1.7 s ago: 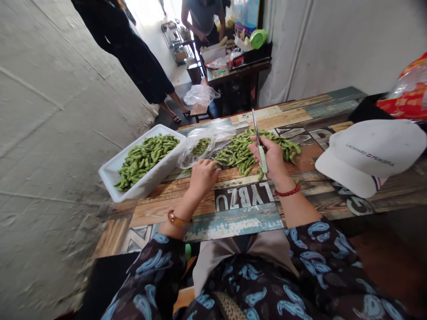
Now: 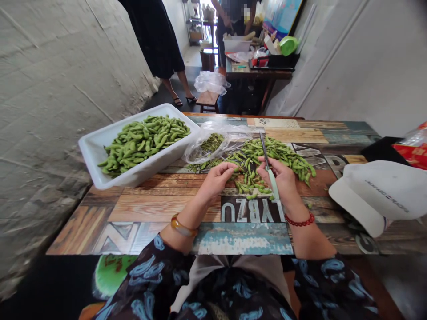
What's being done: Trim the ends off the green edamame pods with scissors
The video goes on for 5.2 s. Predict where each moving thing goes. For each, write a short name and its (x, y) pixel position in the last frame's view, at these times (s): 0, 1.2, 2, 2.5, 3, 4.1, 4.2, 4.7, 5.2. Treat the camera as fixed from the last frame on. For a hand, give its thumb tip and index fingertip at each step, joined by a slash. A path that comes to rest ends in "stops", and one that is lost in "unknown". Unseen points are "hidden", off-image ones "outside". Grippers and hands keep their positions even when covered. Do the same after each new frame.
scissors with pale green handles: (268, 164) (249, 175) (256, 171) (247, 174) (252, 173) (246, 175) (247, 175) (254, 171) (253, 171)
green edamame pod: (237, 169) (232, 170) (226, 166) (231, 169) (237, 170) (231, 171) (231, 171) hidden hidden
left hand: (238, 169)/(238, 170) (241, 171)/(240, 172) (233, 166)/(228, 165) (234, 168)/(231, 164) (239, 171)/(238, 168) (243, 173)/(239, 171) (243, 173)/(239, 172) (229, 168)/(229, 168) (234, 176)/(233, 178)
right hand: (257, 170)/(258, 160) (244, 189)/(243, 173) (248, 178)/(252, 163) (242, 187)/(242, 170) (244, 182)/(246, 166) (241, 187)/(241, 171) (242, 187)/(241, 171) (246, 178)/(248, 166) (245, 180)/(247, 167)

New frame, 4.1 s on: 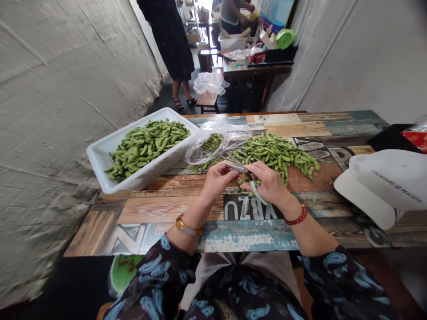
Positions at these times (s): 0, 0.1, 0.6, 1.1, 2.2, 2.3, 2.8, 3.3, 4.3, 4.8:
scissors with pale green handles: (247, 172) (247, 172) (254, 168) (253, 168) (247, 173) (248, 173) (252, 171) (249, 171) (257, 170) (260, 167)
left hand: (242, 170)/(239, 170) (242, 171)/(239, 170) (230, 167)/(229, 167) (235, 174)/(234, 176) (239, 169)/(239, 170) (239, 169)/(238, 170) (238, 169)/(230, 171) (236, 167)/(234, 165) (238, 170)/(238, 169) (239, 188)/(242, 188)
right hand: (243, 185)/(241, 169) (243, 185)/(241, 169) (247, 176)/(248, 164) (246, 178)/(248, 164) (245, 184)/(242, 171) (245, 184)/(243, 171) (249, 181)/(248, 170) (243, 185)/(243, 168) (249, 178)/(249, 165) (250, 174)/(253, 161)

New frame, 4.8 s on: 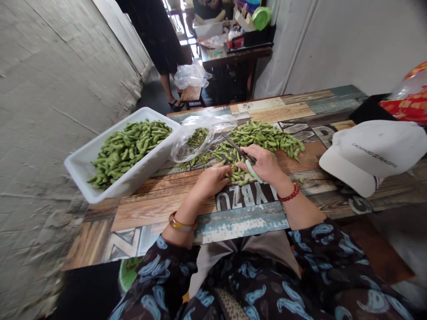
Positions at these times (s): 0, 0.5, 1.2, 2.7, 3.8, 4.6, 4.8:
scissors with pale green handles: (244, 156) (240, 161) (235, 164) (235, 161) (236, 163) (240, 158) (241, 157)
green edamame pod: (230, 174) (218, 159) (215, 163) (218, 162) (211, 157) hidden hidden
left hand: (228, 180)/(231, 179) (222, 162)/(220, 160) (224, 163)/(225, 162) (222, 160)/(217, 163) (215, 158)/(212, 157) (220, 167)/(222, 166) (221, 160)/(219, 162)
right hand: (235, 164)/(237, 151) (233, 172)/(233, 156) (231, 178)/(228, 162) (229, 179)/(229, 159) (232, 174)/(230, 163) (234, 167)/(235, 154) (234, 167)/(235, 154)

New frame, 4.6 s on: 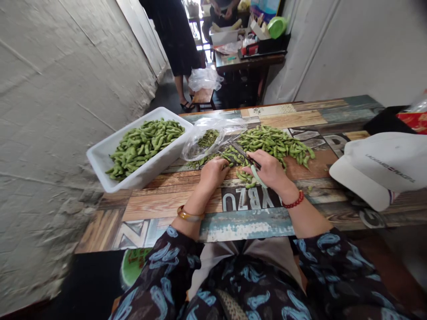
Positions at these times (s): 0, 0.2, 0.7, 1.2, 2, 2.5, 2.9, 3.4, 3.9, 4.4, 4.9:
green edamame pod: (228, 165) (224, 161) (229, 163) (227, 162) (224, 162) (226, 163) (224, 162) (224, 161) (222, 157) (225, 158) (226, 159)
left hand: (228, 168)/(230, 167) (230, 161)/(228, 163) (231, 159)/(227, 166) (229, 163)/(229, 162) (232, 160)/(232, 165) (235, 163)/(237, 165) (233, 163)/(236, 166) (231, 163)/(231, 164) (226, 159)/(222, 156) (231, 161)/(228, 159) (231, 162)/(228, 159)
right hand: (243, 169)/(244, 156) (243, 168)/(244, 156) (239, 177)/(239, 162) (240, 174)/(241, 159) (241, 177)/(238, 162) (240, 179)/(238, 163) (242, 176)/(240, 164) (243, 176)/(242, 166) (238, 175)/(240, 158) (237, 177)/(238, 159) (236, 177)/(238, 161)

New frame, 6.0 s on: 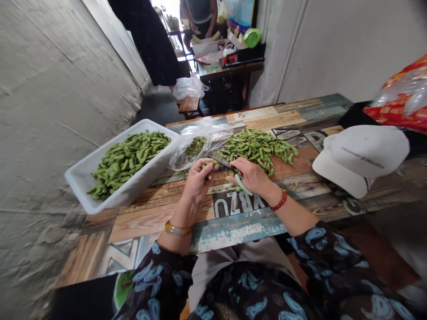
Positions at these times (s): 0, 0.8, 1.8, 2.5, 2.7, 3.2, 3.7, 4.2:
scissors with pale green handles: (232, 168) (242, 159) (233, 169) (231, 170) (232, 169) (238, 166) (233, 167) (232, 169)
green edamame pod: hidden (229, 178) (209, 167) (210, 170) (210, 170) (207, 169) (207, 163) (212, 167)
left hand: (215, 164)/(213, 163) (233, 180)/(233, 179) (218, 166)/(217, 167) (223, 169)/(223, 168) (223, 169)/(222, 169) (219, 166)/(218, 166) (212, 165)/(208, 164) (219, 167)/(215, 167)
right hand: (228, 178)/(228, 169) (234, 166)/(235, 158) (228, 182)/(227, 167) (228, 184)/(226, 168) (229, 183)/(227, 169) (232, 176)/(232, 165) (227, 183)/(227, 166) (226, 183)/(227, 168)

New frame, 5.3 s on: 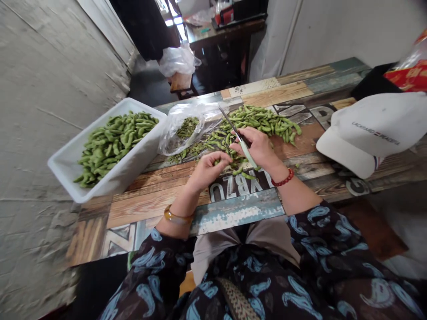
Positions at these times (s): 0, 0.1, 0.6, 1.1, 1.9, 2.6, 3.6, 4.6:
scissors with pale green handles: (240, 140) (239, 141) (237, 140) (225, 153) (227, 156) (228, 150) (222, 155) (231, 151)
green edamame pod: hidden (231, 169) (216, 156) (200, 152) (200, 155) (201, 154) (196, 154) hidden
left hand: (232, 164)/(231, 163) (238, 171)/(237, 171) (222, 157)/(220, 161) (207, 150)/(206, 156) (209, 154)/(208, 158) (206, 151)/(200, 151) (204, 151)/(200, 154) (139, 142)/(139, 144)
right hand: (228, 145)/(230, 135) (227, 145)/(230, 135) (227, 147)/(228, 135) (220, 171)/(219, 152) (222, 170)/(221, 158) (221, 165)/(220, 148) (219, 169)/(216, 155) (225, 157)/(224, 146)

